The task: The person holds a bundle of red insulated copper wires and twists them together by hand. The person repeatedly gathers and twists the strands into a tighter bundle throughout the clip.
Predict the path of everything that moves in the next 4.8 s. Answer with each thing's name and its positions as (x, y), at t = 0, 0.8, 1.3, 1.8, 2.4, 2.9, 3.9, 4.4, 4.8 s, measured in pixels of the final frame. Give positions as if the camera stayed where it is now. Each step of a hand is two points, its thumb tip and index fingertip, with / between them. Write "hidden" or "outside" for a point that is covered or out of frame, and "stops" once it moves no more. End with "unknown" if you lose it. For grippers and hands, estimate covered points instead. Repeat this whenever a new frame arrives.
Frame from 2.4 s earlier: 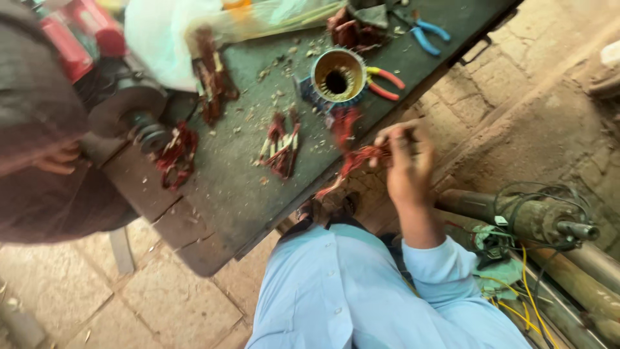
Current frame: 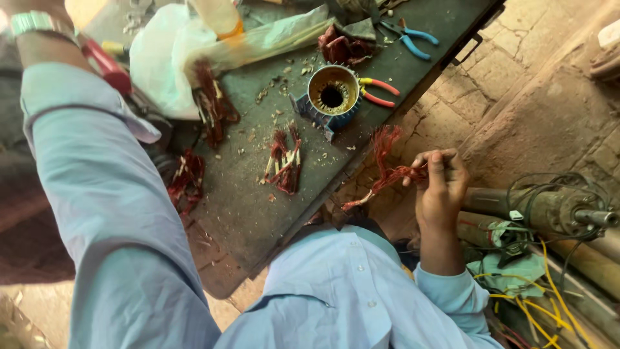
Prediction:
bundle of red copper wires: (395, 174) (399, 174) (397, 177) (398, 185) (400, 177) (410, 191) (399, 203) (397, 199) (391, 196)
right hand: (436, 154)/(430, 160) (445, 153)/(437, 161) (437, 156)/(431, 161) (435, 158)/(429, 165) (453, 164)/(436, 140) (414, 208)/(408, 183) (389, 195)/(392, 185) (386, 189)/(384, 182) (389, 188)/(388, 179)

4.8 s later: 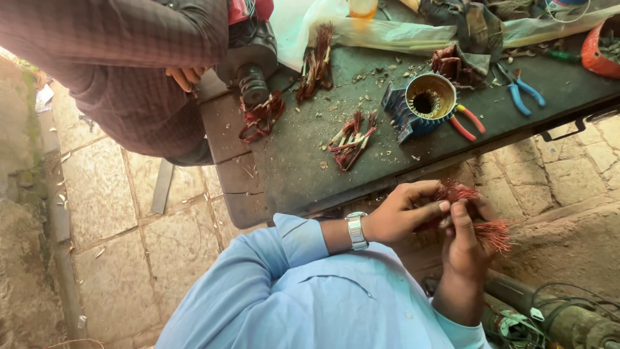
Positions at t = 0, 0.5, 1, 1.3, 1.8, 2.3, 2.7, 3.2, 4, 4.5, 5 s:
bundle of red copper wires: (463, 214) (458, 212) (455, 214) (456, 213) (453, 212) (442, 220) (435, 223) (433, 223) (437, 220) (459, 218) (446, 211)
left hand: (447, 207)/(452, 211) (437, 200)/(444, 201) (436, 204)/(441, 202) (437, 205)/(443, 204) (437, 202)/(440, 199) (432, 197)/(430, 201) (432, 188)/(425, 191) (417, 186)/(414, 194) (428, 205)/(428, 193) (439, 203)/(445, 194) (428, 194)/(436, 192)
right hand: (460, 209)/(463, 201) (454, 207)/(458, 201) (450, 204)/(453, 198) (453, 201)/(454, 198) (448, 202)/(453, 198) (453, 205)/(442, 218) (461, 204)/(436, 217) (429, 210)/(430, 224) (425, 209)/(424, 204) (448, 208)/(449, 202) (436, 206)/(438, 202)

